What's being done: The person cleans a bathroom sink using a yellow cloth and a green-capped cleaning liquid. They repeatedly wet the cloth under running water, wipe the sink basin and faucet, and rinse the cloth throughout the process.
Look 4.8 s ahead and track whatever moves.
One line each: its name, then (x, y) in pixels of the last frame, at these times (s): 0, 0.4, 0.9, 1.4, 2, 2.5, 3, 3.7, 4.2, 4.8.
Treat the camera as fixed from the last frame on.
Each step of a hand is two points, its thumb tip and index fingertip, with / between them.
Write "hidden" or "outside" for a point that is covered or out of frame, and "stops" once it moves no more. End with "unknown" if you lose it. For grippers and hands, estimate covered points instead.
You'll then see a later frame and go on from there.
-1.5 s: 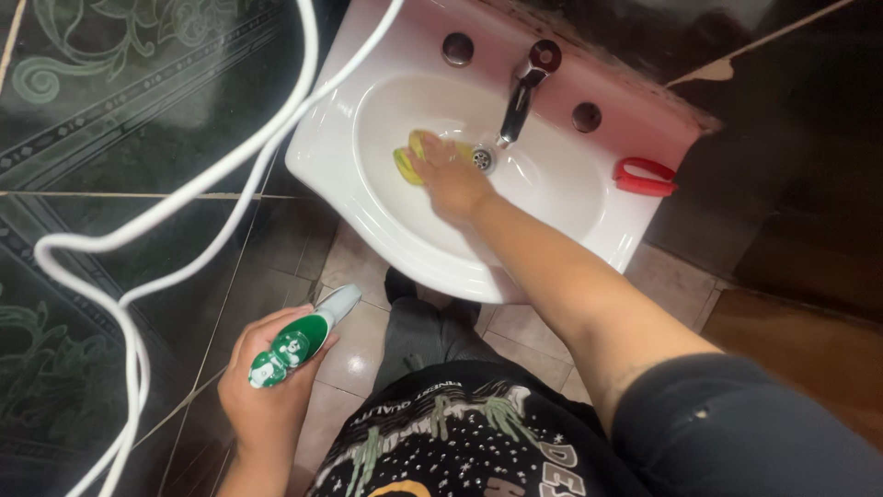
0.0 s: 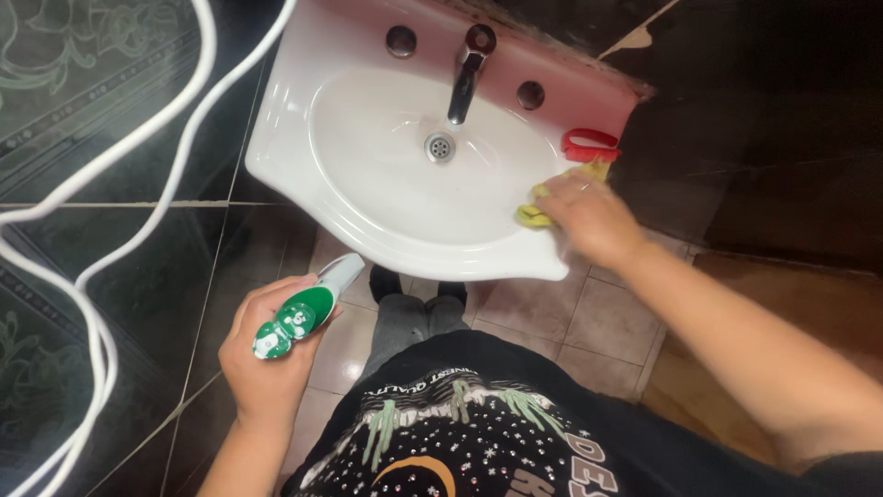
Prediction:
yellow cloth: (555, 202) (426, 260) (585, 199) (552, 144) (580, 153) (557, 99) (552, 100) (558, 93) (607, 83) (607, 83)
white cleaner bottle with green cap: (309, 306) (321, 306) (341, 308) (414, 272) (550, 209) (569, 160) (566, 140) (578, 132) (621, 122) (621, 122)
red scrub brush: (590, 145) (590, 145) (590, 145) (596, 169) (602, 194) hidden hidden hidden hidden hidden
left hand: (341, 307)/(304, 288) (352, 316)/(321, 294) (376, 330)/(349, 308) (447, 305)/(430, 280) (577, 241)/(564, 215) (603, 190)/(596, 139) (595, 165)/(646, 110) (600, 189)/(619, 83) (396, 355)/(380, 349) (341, 485)/(338, 481)
right hand: (553, 227)/(535, 205) (446, 289)/(414, 275) (598, 221)/(601, 178) (551, 165)/(567, 124) (566, 182)/(582, 141) (559, 122)/(583, 88) (568, 126)/(604, 66) (592, 150)/(620, 98) (609, 320)/(627, 290) (578, 461)/(585, 437)

